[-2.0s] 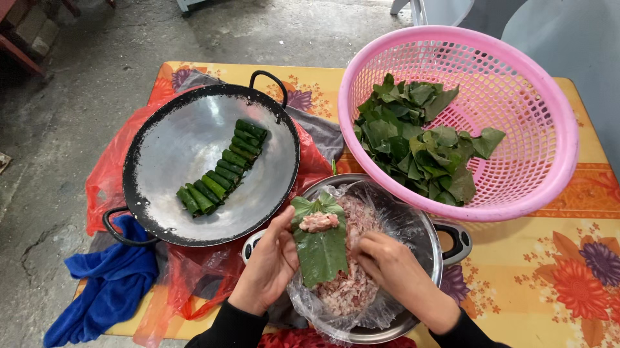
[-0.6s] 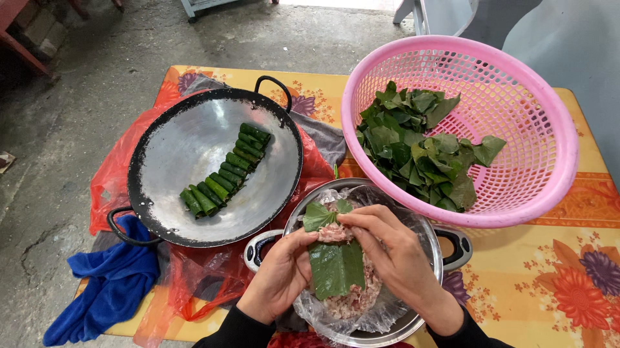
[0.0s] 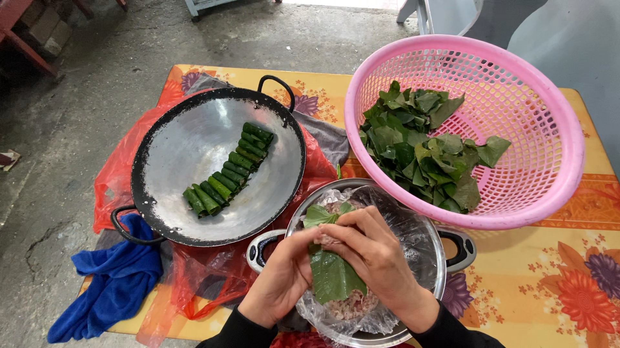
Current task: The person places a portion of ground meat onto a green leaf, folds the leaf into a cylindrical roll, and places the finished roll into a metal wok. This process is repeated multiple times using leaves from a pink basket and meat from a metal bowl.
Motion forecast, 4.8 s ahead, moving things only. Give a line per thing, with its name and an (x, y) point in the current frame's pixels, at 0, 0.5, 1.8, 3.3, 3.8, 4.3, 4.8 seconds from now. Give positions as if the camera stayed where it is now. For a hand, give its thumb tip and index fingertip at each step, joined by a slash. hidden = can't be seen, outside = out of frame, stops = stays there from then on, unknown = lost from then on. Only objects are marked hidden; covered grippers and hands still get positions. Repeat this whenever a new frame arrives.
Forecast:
green leaf wrapper: (334, 259) (333, 260) (326, 249) (340, 258) (340, 263) (340, 254) (348, 267)
portion of ground meat: (327, 238) (324, 237) (328, 228) (338, 235) (341, 234) (343, 234) (344, 241)
left hand: (319, 230)/(332, 227) (333, 239)/(335, 234) (312, 223)/(320, 227) (318, 233)/(328, 229) (333, 242)/(325, 245) (331, 236)/(339, 224) (341, 249)/(345, 228)
right hand: (327, 240)/(323, 225) (340, 242)/(334, 228) (354, 243)/(346, 236) (352, 243)/(353, 219) (336, 245)/(330, 231) (367, 248)/(368, 206) (369, 244)/(363, 221)

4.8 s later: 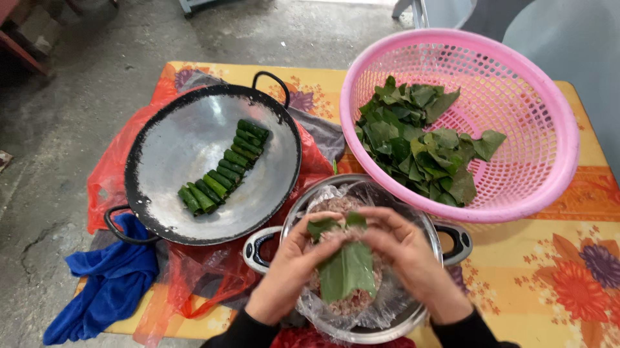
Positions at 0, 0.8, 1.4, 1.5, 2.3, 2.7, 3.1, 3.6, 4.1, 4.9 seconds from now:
green leaf wrapper: (344, 261) (338, 260) (331, 219) (330, 219) (331, 234) (265, 234) (175, 205) (185, 204) stops
left hand: (337, 243)/(340, 221) (331, 241)/(334, 225) (335, 232)/(337, 213) (334, 232)/(333, 213) (331, 240)/(320, 229) (264, 236)/(261, 225) (173, 213)/(183, 201) (171, 204)/(189, 198) (154, 201)/(189, 193) (363, 212)/(373, 188)
right hand: (365, 238)/(358, 215) (342, 255)/(344, 223) (345, 230)/(356, 213) (343, 235)/(354, 199) (344, 235)/(348, 226) (328, 262)/(320, 241) (353, 251)/(345, 231) (347, 251)/(341, 234) (426, 189)/(420, 182) (452, 123)/(456, 122)

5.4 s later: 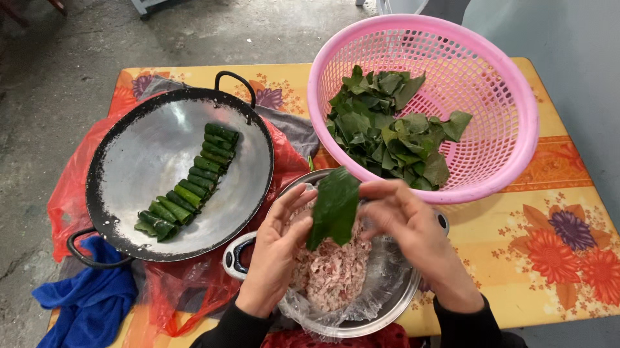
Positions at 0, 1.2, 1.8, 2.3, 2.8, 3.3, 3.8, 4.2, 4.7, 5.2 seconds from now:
green leaf wrapper: (334, 206) (277, 234) (274, 229) (276, 229) (272, 226) (271, 225) (290, 230) (320, 252) (307, 233) (310, 234)
portion of ground meat: hidden hidden hidden hidden hidden (343, 245) (353, 246) (314, 234) (299, 221) (303, 224)
left hand: (311, 219)/(305, 185) (266, 226)/(257, 208) (265, 223)/(251, 206) (272, 224)/(266, 204) (267, 222)/(259, 203) (268, 223)/(266, 202) (288, 233)/(289, 211) (324, 251)/(326, 215) (298, 226)/(300, 210) (287, 220)/(293, 210)
right hand: (368, 210)/(360, 192) (320, 214)/(304, 199) (324, 216)/(316, 209) (325, 218)/(320, 217) (314, 243)/(315, 229) (336, 261)/(339, 244) (346, 261)/(344, 241) (319, 240)/(309, 230) (353, 230)/(339, 215) (341, 281)/(336, 273)

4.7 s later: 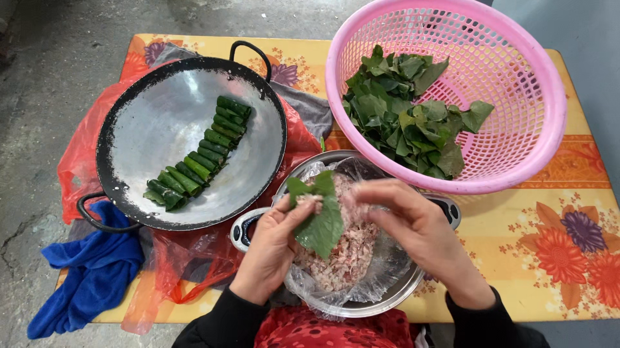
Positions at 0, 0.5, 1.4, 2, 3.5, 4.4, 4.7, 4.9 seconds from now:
green leaf wrapper: (318, 215) (320, 217) (333, 228) (334, 233) (337, 240) (340, 238) stops
portion of ground meat: (310, 202) (313, 206) (324, 213) (326, 218) (332, 219) stops
left hand: (310, 207)/(312, 192) (298, 201)/(304, 191) (319, 225)/(321, 206) (321, 208)/(322, 212) (327, 223)/(337, 207) (316, 224)/(328, 210) (316, 225)/(312, 224) (307, 221)/(315, 219)
right hand: (368, 214)/(354, 198) (346, 265)/(342, 257) (335, 219)/(335, 211) (340, 215)/(336, 207) (332, 242)/(326, 201) (343, 229)/(335, 201) (349, 225)/(341, 209) (359, 225)/(352, 196)

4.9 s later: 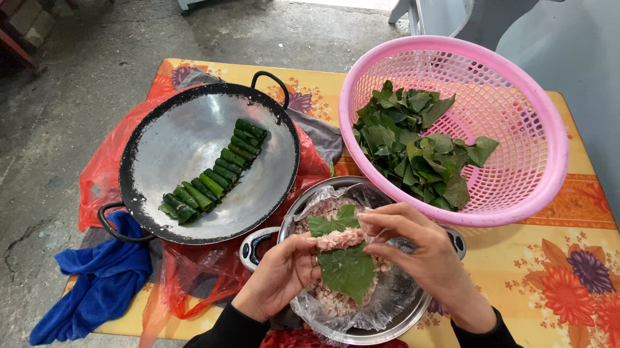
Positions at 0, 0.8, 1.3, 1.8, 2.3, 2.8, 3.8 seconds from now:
green leaf wrapper: (344, 257) (317, 244) (325, 252) (316, 248) (327, 244) (333, 246) (343, 261)
portion of ground meat: (340, 239) (312, 227) (317, 235) (310, 234) (326, 227) (325, 229) (339, 235)
left hand: (315, 242)/(323, 240) (287, 213)/(297, 208) (334, 241)/(327, 219) (328, 235)/(322, 221) (310, 228)/(316, 222) (326, 233)/(334, 221) (335, 238)/(339, 227)
right hand: (367, 249)/(362, 220) (346, 249)/(355, 230) (340, 243)/(337, 235) (361, 239)/(365, 235) (355, 243)/(356, 243) (344, 240)/(335, 224) (369, 232)/(346, 226)

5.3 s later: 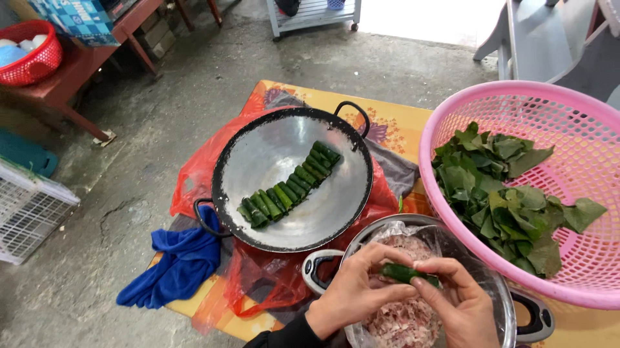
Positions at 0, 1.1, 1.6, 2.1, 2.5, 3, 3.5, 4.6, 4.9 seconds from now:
green leaf wrapper: (410, 276) (338, 144) stops
green leaf wrapper: hidden hidden (457, 177) (504, 185) (433, 278) (372, 246) (350, 257) (389, 282) (393, 286)
left hand: (414, 291)/(411, 265) (332, 147)/(344, 127) (348, 233)/(350, 203) (433, 240)/(428, 201) (428, 247)/(455, 262) (381, 262)/(371, 239) (371, 252)/(351, 249) (395, 274)/(384, 265) (394, 276)/(402, 258)
right hand: (419, 282)/(420, 268) (521, 271)/(519, 267) (450, 179)/(465, 183) (551, 184)/(553, 183) (467, 317)/(454, 307) (434, 307)/(433, 273) (410, 319)/(448, 280) (424, 320)/(427, 315) (431, 339)/(428, 326)

